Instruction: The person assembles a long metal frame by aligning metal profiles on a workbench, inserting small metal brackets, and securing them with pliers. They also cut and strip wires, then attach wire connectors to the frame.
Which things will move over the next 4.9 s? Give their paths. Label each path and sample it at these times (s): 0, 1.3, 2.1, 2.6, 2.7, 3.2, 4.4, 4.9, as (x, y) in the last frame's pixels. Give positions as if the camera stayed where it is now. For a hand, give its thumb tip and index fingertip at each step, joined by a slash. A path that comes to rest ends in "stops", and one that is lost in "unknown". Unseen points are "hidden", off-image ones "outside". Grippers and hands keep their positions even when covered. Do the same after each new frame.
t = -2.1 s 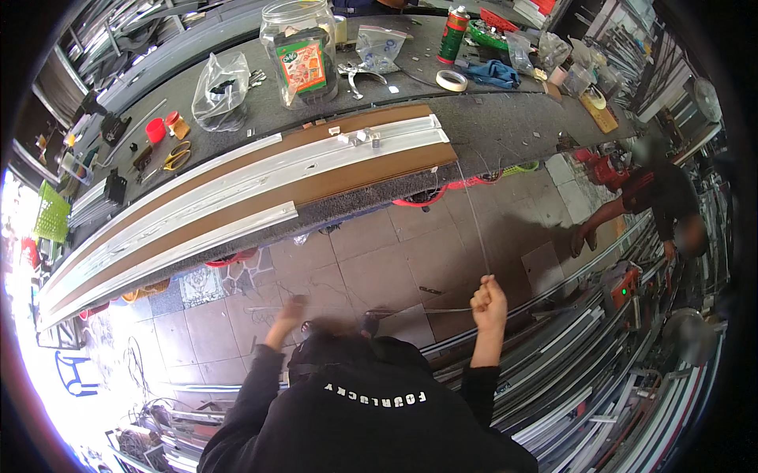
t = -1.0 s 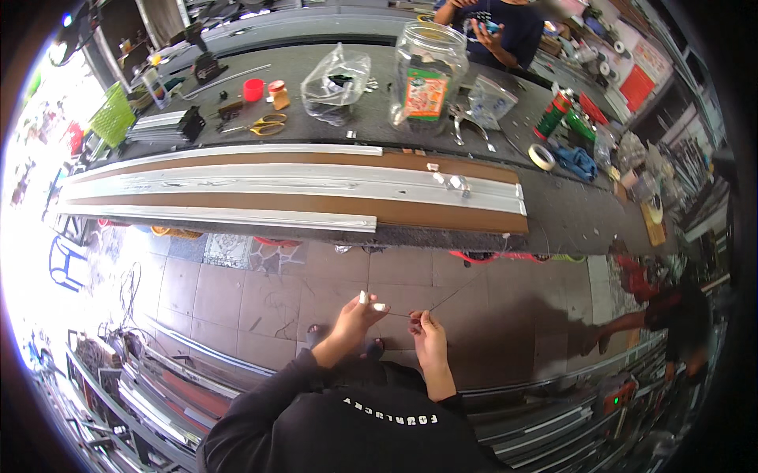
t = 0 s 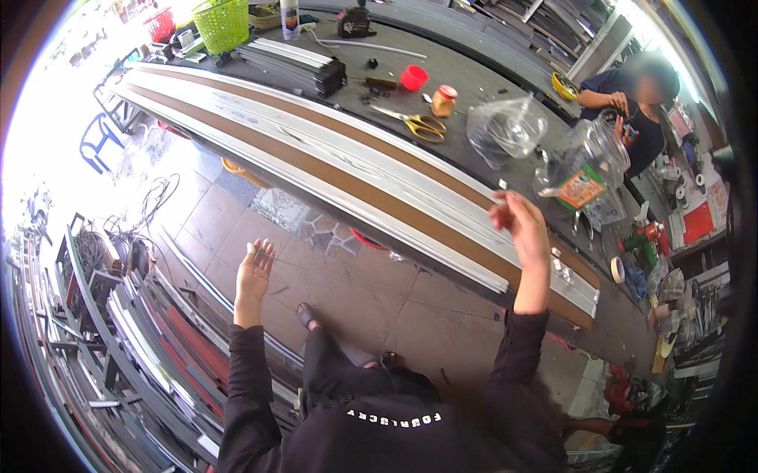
yellow-handled scissors: (417, 124) (454, 100) (152, 65) (123, 72) (120, 69) (113, 76) (91, 103) (85, 109)
thin gray cord: (367, 242) (180, 224) (124, 148) (112, 131) (121, 121) (104, 117) (85, 114) (83, 114)
left hand: (246, 243)/(259, 240) (71, 126)/(74, 121) (96, 125)/(102, 123) (70, 104)/(74, 101) (72, 102)/(75, 99) (80, 105)/(84, 103) (81, 109)/(85, 110) (79, 110)/(82, 111)
right hand: (510, 198)/(492, 197) (476, 110)/(480, 103) (169, 67)/(169, 63) (137, 74)/(138, 70) (132, 72)/(134, 69) (120, 81)/(122, 79) (91, 108)/(92, 109) (84, 110)/(87, 115)

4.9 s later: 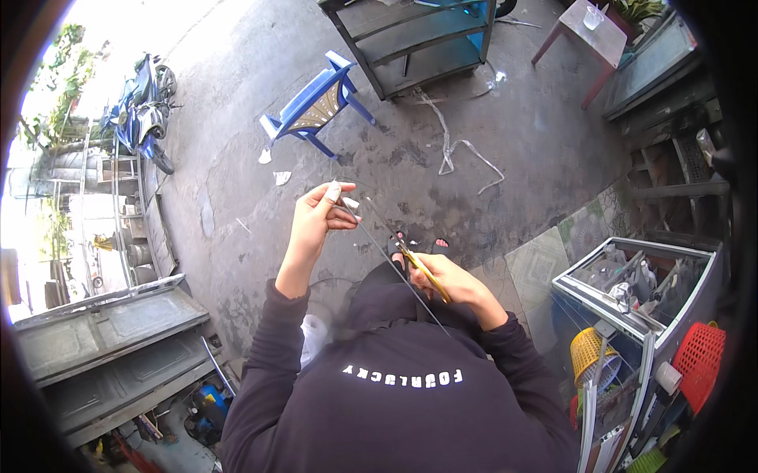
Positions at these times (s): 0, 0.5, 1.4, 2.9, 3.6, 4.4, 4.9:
yellow-handled scissors: (409, 254) (356, 233) (351, 231) (365, 206) (471, 462) outside outside
thin gray cord: (381, 251) (381, 286) (376, 288) hidden hidden outside outside
left hand: (332, 183)/(349, 186) (309, 203)/(320, 217) (312, 203)/(319, 216) (347, 176)/(350, 182) (514, 428)/(514, 428) outside outside
right hand: (408, 271)/(417, 277) (376, 234)/(373, 264) (363, 234)/(376, 260) (363, 213)/(369, 245) outside/(445, 453) outside outside

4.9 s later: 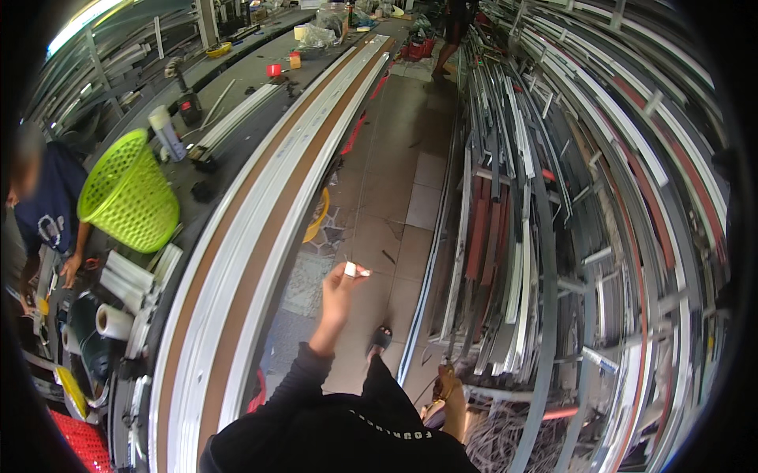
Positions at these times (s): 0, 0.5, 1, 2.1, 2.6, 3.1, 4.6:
yellow-handled scissors: (435, 409) (461, 175) (465, 156) (383, 32) stops
thin gray cord: (367, 242) (396, 128) hidden (407, 34) (407, 27) (407, 28) (416, 25)
left hand: (351, 263)/(360, 269) (371, 136)/(376, 143) (395, 108)/(395, 112) (421, 35)/(422, 42) (457, 30)/(458, 36) (450, 42)/(455, 52) (419, 25)/(418, 29)
right hand: (441, 365)/(436, 382) (455, 176)/(460, 194) (457, 148)/(461, 160) (385, 32)/(388, 33) (402, 48)/(401, 60) (411, 37)/(418, 38) (420, 34)/(416, 39)

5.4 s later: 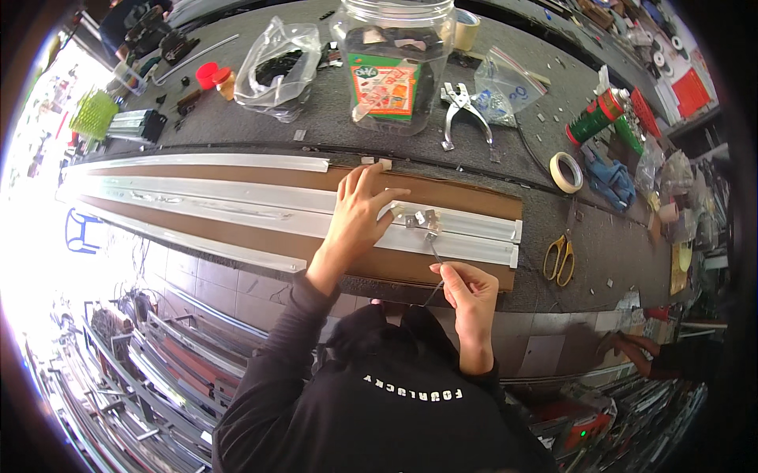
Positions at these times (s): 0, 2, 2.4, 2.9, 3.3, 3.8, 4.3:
thin gray cord: (437, 270) (425, 251) (428, 250) (429, 254) (434, 250) (429, 250) (425, 248)
small white plastic connector: hidden (410, 239) (413, 240) (416, 240) (418, 236) (419, 236) (431, 242)
left hand: (395, 210)/(402, 198) (392, 233)/(397, 201) (398, 234)/(402, 203) (396, 235)/(407, 205) (394, 237)/(406, 205) (394, 238)/(406, 204) (418, 250)/(415, 213)
right hand: (445, 267)/(434, 266) (433, 258)/(427, 261) (436, 257)/(431, 259) (434, 259)/(429, 262) (437, 255)/(432, 258) stops

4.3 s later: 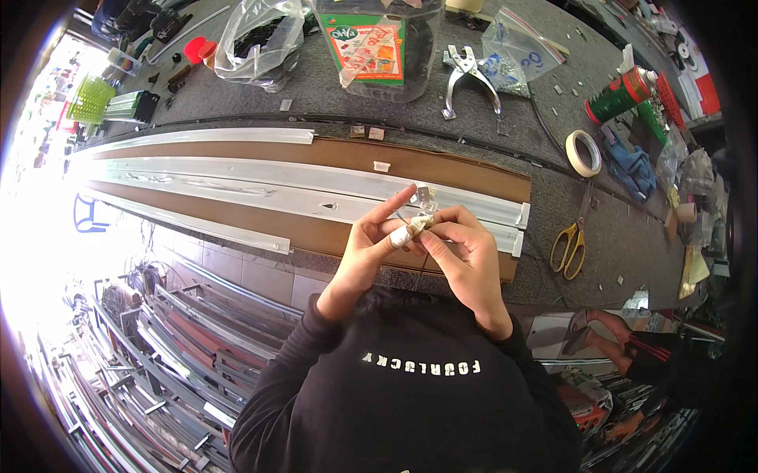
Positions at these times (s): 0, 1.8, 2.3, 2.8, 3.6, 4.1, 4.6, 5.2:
thin gray cord: (415, 231) (506, 339) (480, 373) (475, 377) (502, 326) (455, 288) (450, 275) (451, 273)
left hand: (407, 233)/(408, 189) (439, 374)/(458, 335) (455, 284)/(464, 272) (427, 259)/(449, 256) (414, 269)/(425, 269) (437, 263)/(434, 253) stops
right hand: (424, 237)/(420, 235) (558, 342)/(558, 341) (511, 353)/(508, 357) (508, 358)/(503, 362) (470, 344)/(467, 346) (450, 293)/(450, 298) (446, 277)/(448, 284) (449, 275)/(449, 281)

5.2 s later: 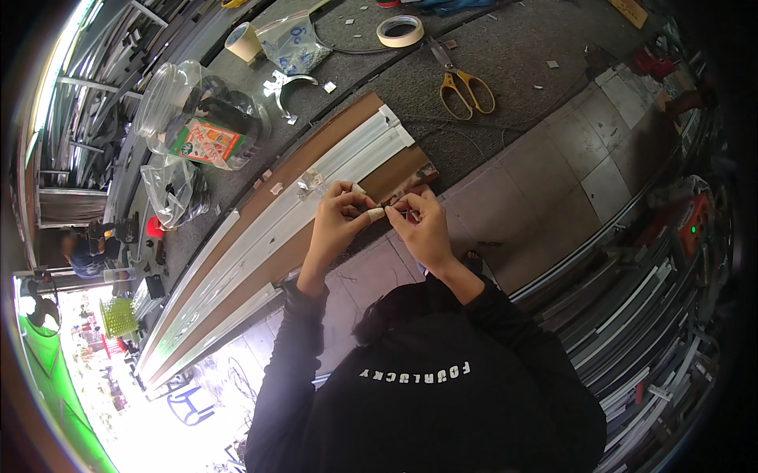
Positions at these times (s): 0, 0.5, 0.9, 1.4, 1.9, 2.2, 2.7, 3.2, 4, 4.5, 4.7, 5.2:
thin gray cord: (388, 208) (389, 208) (390, 213) (394, 213) (360, 210) (379, 206) (397, 138) (341, 181) (337, 169) (311, 202) (304, 205) (311, 202)
small white plastic connector: hidden hidden hidden hidden (490, 217) (543, 106) (428, 90) (406, 86) stops
shiny metal bracket: (308, 182) (308, 182) (308, 182) (308, 182) (308, 182) (308, 182) (308, 182) (308, 182) (308, 182) (301, 186) stops
left hand: (378, 212)/(371, 207) (380, 212)/(372, 206) (378, 219)/(377, 209) (388, 206)/(382, 203) (243, 233)/(237, 229) (163, 324)/(164, 324) (193, 281)/(194, 273) (333, 173)/(325, 172) (292, 200)/(279, 189) (286, 211)/(299, 196) (287, 206)/(308, 185) (286, 206)/(311, 184)
right hand: (389, 210)/(395, 215) (389, 210)/(394, 214) (392, 213)/(398, 212) (394, 215)/(397, 211) (471, 223)/(475, 218) (518, 111)/(517, 103) (437, 94)/(421, 76) (339, 178)/(324, 175) (330, 154)/(333, 159) (308, 179)/(306, 183) (300, 182)/(299, 187) (304, 176)/(303, 181)

